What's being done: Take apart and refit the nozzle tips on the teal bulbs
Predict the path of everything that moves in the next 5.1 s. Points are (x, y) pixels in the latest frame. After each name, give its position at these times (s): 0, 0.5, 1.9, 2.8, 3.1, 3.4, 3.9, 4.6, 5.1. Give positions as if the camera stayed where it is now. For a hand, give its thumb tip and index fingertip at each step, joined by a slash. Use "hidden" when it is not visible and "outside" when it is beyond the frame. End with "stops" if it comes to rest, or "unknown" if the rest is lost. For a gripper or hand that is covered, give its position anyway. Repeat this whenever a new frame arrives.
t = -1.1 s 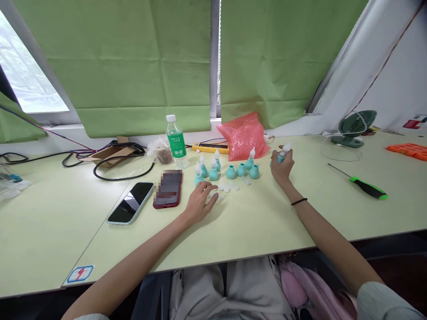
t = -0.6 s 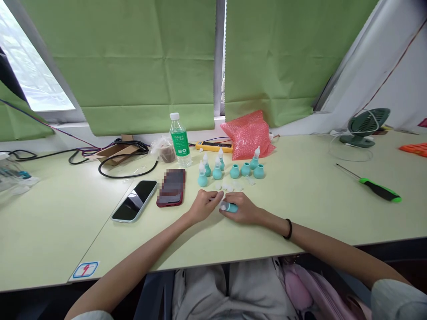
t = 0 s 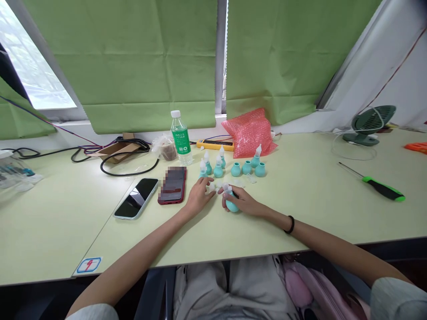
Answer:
teal bulb: (232, 204) (230, 200) (231, 203) (232, 201) (238, 195) (236, 195) (230, 201) (230, 202) (241, 179)
translucent white nozzle tip: (228, 189) (223, 188) (225, 188) (222, 189) (227, 183) (226, 184) (218, 195) (217, 199) (217, 190)
left hand: (216, 190)/(215, 183) (223, 193)/(221, 191) (221, 194)/(224, 194) (220, 190)/(221, 190) (214, 180)/(217, 185) (212, 190)/(212, 191) (215, 185)/(216, 192) (221, 189)/(214, 201) (220, 192)/(217, 188)
right hand: (225, 197)/(220, 196) (225, 199)/(227, 192) (224, 202)/(232, 195) (224, 199)/(230, 193) (231, 187)/(232, 187) (229, 191)/(230, 189) (222, 205)/(228, 206) (221, 207)/(228, 209) (238, 178)/(234, 172)

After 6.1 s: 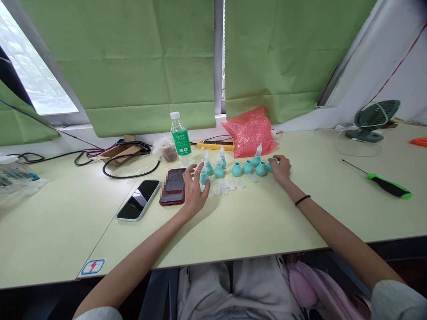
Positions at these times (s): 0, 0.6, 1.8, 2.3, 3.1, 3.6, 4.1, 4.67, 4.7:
teal bulb: (204, 178) (198, 171) (220, 200) (219, 198) (215, 202) stops
translucent white nozzle tip: (204, 167) (196, 164) (228, 193) (229, 192) (223, 189) stops
left hand: (209, 181)/(205, 164) (209, 182)/(205, 167) (230, 201)/(228, 185) (228, 197)/(224, 205) (221, 190)/(226, 190) (221, 189)/(224, 188) (223, 189)/(226, 191) (221, 187)/(223, 187) (220, 187)/(222, 186)
right hand: (271, 159)/(274, 158) (258, 162)/(263, 155) (231, 184)/(237, 198) (233, 187)/(232, 194) (233, 183)/(231, 176) (228, 193)/(224, 190) (229, 193)/(227, 193) (229, 191)/(227, 189) (228, 192)/(226, 189)

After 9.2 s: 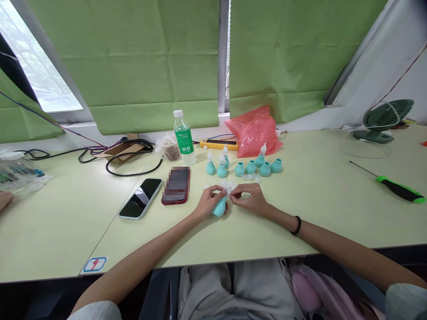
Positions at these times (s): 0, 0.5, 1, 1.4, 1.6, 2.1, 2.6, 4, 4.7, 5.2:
teal bulb: (220, 207) (215, 202) (212, 195) (225, 206) (226, 205) (228, 203) (227, 207) (206, 179) stops
teal bulb: (211, 168) (211, 168) (211, 168) (211, 168) (211, 168) (211, 168) (211, 168) (210, 169) (213, 156) (236, 195)
translucent white nozzle tip: (227, 189) (223, 186) (219, 184) (230, 197) (232, 197) (236, 196) hidden (237, 178) hidden hidden
translucent white nozzle tip: (210, 156) (210, 156) (210, 156) (210, 156) (210, 156) (210, 156) (210, 156) (209, 157) (207, 148) (227, 179)
left hand: (228, 191)/(229, 194) (221, 186)/(222, 185) (219, 187)/(220, 193) (236, 205)/(234, 207) (237, 206)/(235, 207) (240, 201)/(234, 209) (241, 201)/(231, 210) (212, 174)/(211, 170) (213, 152)/(209, 155) (227, 185)/(227, 186)
right hand: (233, 197)/(231, 198) (236, 191)/(236, 192) (236, 192)/(236, 194) (229, 198)/(237, 204) (231, 196)/(239, 206) (235, 191)/(245, 200) (235, 189)/(246, 199) (237, 180)/(235, 175) (239, 180)/(237, 171) (231, 193)/(226, 185)

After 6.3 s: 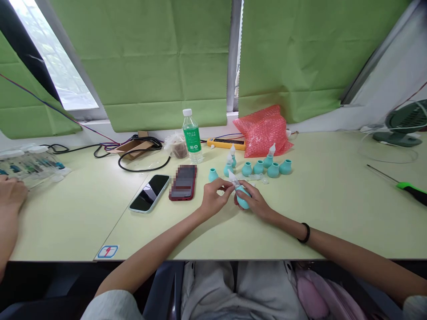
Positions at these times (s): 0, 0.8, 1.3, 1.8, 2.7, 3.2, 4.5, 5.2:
teal bulb: (243, 198) (249, 193) (249, 194) (248, 192) (244, 196) (243, 196) (249, 193) (252, 188)
left hand: (234, 188)/(235, 189) (226, 179)/(229, 190) (226, 177)/(227, 192) (224, 186)/(227, 175) (232, 185)/(233, 187) (231, 187)/(233, 185) (231, 186)/(232, 186) (220, 188)/(221, 192)
right hand: (238, 191)/(233, 187) (241, 195)/(236, 185) (242, 197)/(236, 187) (242, 185)/(240, 186) (239, 188)/(236, 189) (238, 187)/(238, 188) (241, 184)/(238, 187) (245, 182)/(243, 185)

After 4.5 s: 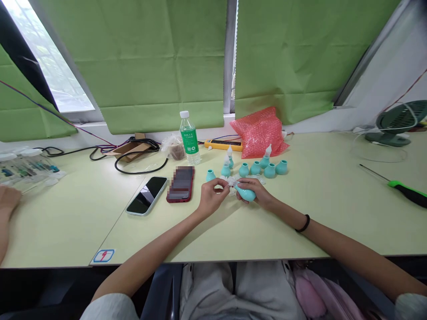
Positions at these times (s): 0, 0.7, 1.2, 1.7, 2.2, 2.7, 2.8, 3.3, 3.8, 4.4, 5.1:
teal bulb: (246, 194) (249, 189) (242, 198) (239, 203) (243, 195) (256, 175) (254, 172) (243, 153) (241, 162) stops
teal bulb: (225, 172) (225, 172) (225, 172) (225, 172) (225, 172) (225, 172) (225, 172) (225, 172) (225, 172) (239, 157) (239, 202)
translucent white nozzle tip: (233, 182) (237, 178) (228, 187) (226, 196) (225, 188) (223, 180) (224, 180) hidden hidden hidden hidden
left hand: (228, 187)/(229, 187) (218, 189)/(219, 193) (221, 181)/(223, 193) (231, 186)/(221, 199) (227, 180)/(223, 196) (227, 192)/(230, 185) (227, 194)/(230, 187) (225, 189)/(230, 179) (230, 193)/(232, 189) (226, 191)/(231, 183) (225, 180)/(221, 196)
right hand: (238, 185)/(236, 187) (242, 183)/(241, 186) (235, 195)/(235, 200) (233, 202)/(231, 205) (237, 196)/(236, 199) (252, 169)/(252, 167) (252, 169)/(252, 166) (242, 153)/(242, 149) (235, 153)/(237, 150) (234, 152)/(233, 151) (229, 202)/(228, 200)

